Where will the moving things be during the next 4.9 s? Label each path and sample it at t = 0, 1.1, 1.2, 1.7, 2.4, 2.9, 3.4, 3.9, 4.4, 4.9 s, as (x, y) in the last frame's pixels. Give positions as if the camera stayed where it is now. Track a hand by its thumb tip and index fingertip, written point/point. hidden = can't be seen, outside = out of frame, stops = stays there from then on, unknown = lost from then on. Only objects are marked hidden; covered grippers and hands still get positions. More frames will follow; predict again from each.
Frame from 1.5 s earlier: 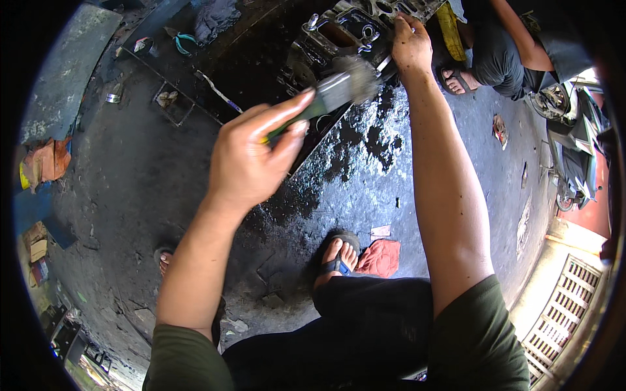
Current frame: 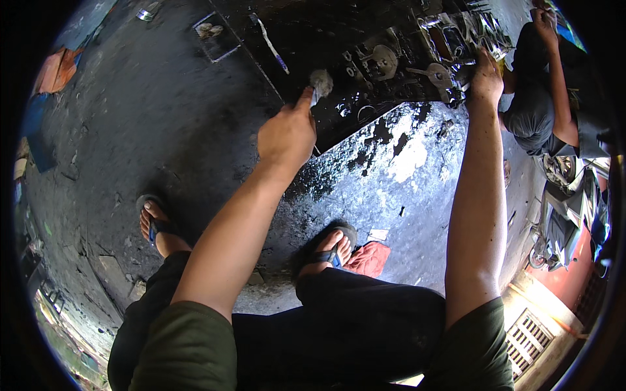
green-handled paintbrush: (316, 93) (359, 53) (353, 57) (381, 66) (328, 72) outside outside hidden hidden hidden
metal engine cylinder head: (460, 44) (427, 67) (423, 70) (429, 65) (437, 57) stops
dark rag: hidden hidden hidden hidden hidden hidden hidden (242, 191) (263, 353) hidden
left hand: (311, 114)/(308, 100) (339, 81)/(331, 52) (337, 84)/(330, 55) (367, 93)/(363, 62) (309, 95)/(309, 65) outside outside (199, 12)/(196, 23) (156, 30)/(157, 26) (163, 36)/(159, 52)

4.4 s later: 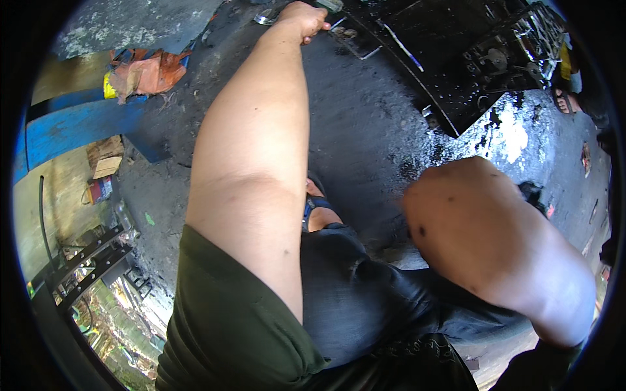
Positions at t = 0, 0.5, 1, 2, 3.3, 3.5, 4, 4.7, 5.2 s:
green-handled paintbrush: hidden hidden hidden (451, 89) (504, 89) (454, 93) (505, 69) (457, 95) (503, 80)
dark rag: (531, 195) hidden hidden (568, 109) hidden hidden hidden hidden hidden
left hand: (323, 13)/(314, 12) (335, 17)/(332, 31) (333, 17)/(332, 31) (434, 83)/(436, 80) (498, 111)/(493, 96) (459, 107)/(452, 96) (507, 96)/(500, 83) (464, 113)/(455, 100) (493, 100)/(494, 88)
right hand: (441, 239)/(445, 234) (436, 263)/(444, 254) (438, 257)/(443, 250) (563, 82)/(565, 83) (520, 13)/(531, 21) (526, 18)/(538, 23) stops

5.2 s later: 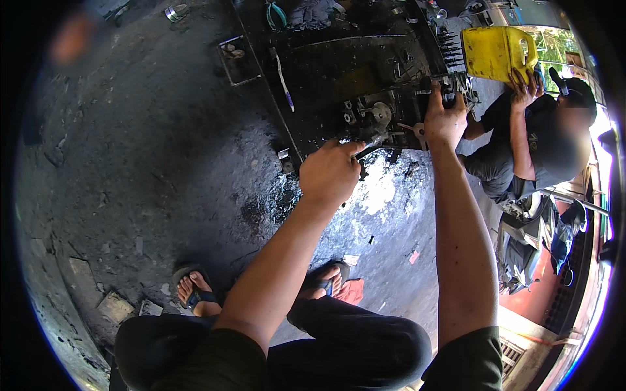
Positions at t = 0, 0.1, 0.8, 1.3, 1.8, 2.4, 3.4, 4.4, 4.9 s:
green-handled paintbrush: (372, 142) (369, 142) (374, 142) (313, 138) (345, 142) (349, 122) (366, 123) (363, 126) (345, 135)
left hand: (351, 162)/(357, 148) (351, 156)/(357, 144) (348, 155)/(361, 142) (301, 156)/(309, 145) (343, 157)/(345, 146) (341, 126)/(340, 121) (350, 133)/(353, 126) (352, 136)/(354, 132) (349, 122)/(352, 122)

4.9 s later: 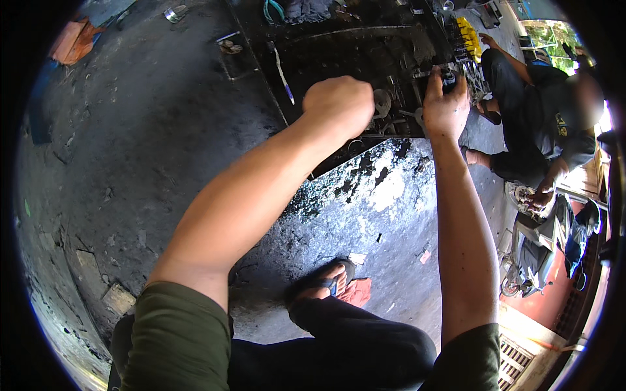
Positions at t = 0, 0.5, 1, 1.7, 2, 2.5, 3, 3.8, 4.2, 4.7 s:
green-handled paintbrush: (346, 127) (329, 137) (347, 115) (315, 120) (344, 115) (328, 126) (359, 97) (397, 106) (395, 103) (341, 107)
left hand: (349, 112)/(352, 113) (314, 144)/(318, 140) (336, 122)/(338, 117) (307, 131)/(310, 126) (337, 132)/(334, 127) (327, 140)/(324, 134) (347, 114)/(343, 102) (384, 131)/(385, 110) (383, 123)/(386, 109) (328, 125)/(329, 110)
right hand: (432, 71)/(448, 76) (439, 70)/(452, 76) (436, 68)/(450, 75) (439, 67)/(455, 73) (440, 68)/(456, 71) (442, 68)/(459, 73) (445, 70)/(461, 78) (465, 77)/(473, 87) (457, 73)/(470, 83) (457, 73)/(468, 83)

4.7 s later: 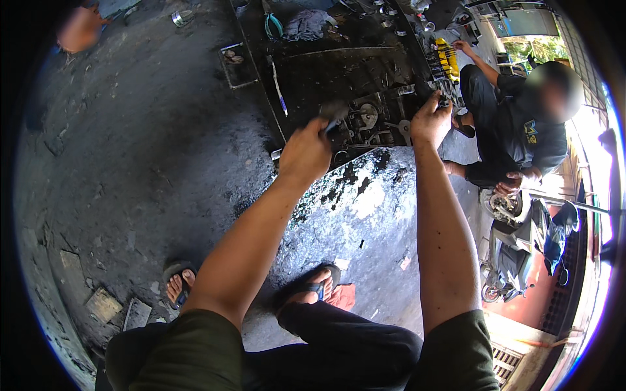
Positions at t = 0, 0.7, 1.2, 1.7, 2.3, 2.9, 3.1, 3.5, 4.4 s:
green-handled paintbrush: (332, 119) (386, 104) (367, 117) (379, 131) (386, 119) (324, 119) (373, 126) (374, 115) (369, 120)
left hand: (320, 136)/(320, 122) (369, 120)/(369, 107) (354, 136)/(356, 122) (369, 136)/(373, 123) (370, 142)/(377, 127) (316, 139)/(319, 127) (355, 139)/(358, 121) (354, 134)/(355, 118) (359, 142)/(364, 128)

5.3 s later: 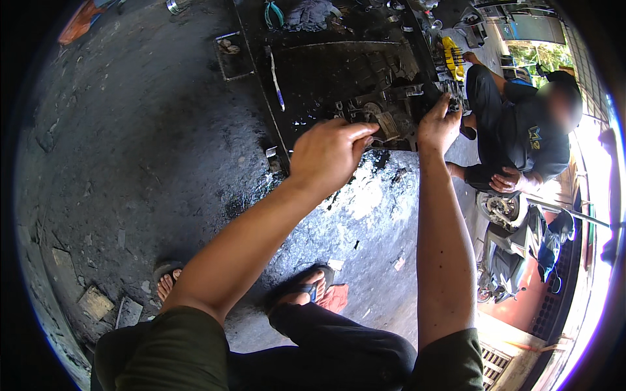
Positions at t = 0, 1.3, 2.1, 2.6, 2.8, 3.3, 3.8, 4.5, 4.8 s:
green-handled paintbrush: (386, 127) (392, 146) (376, 129) (358, 163) (305, 149) (379, 144) (386, 137) (391, 142) (397, 156)
left hand: (362, 135)/(363, 127) (373, 164)/(377, 153) (364, 159)/(369, 146) (340, 175)/(343, 168) (300, 163)/(299, 161) (360, 145)/(371, 147) (367, 146)/(376, 142) (367, 148)/(369, 143) (371, 162)/(377, 165)

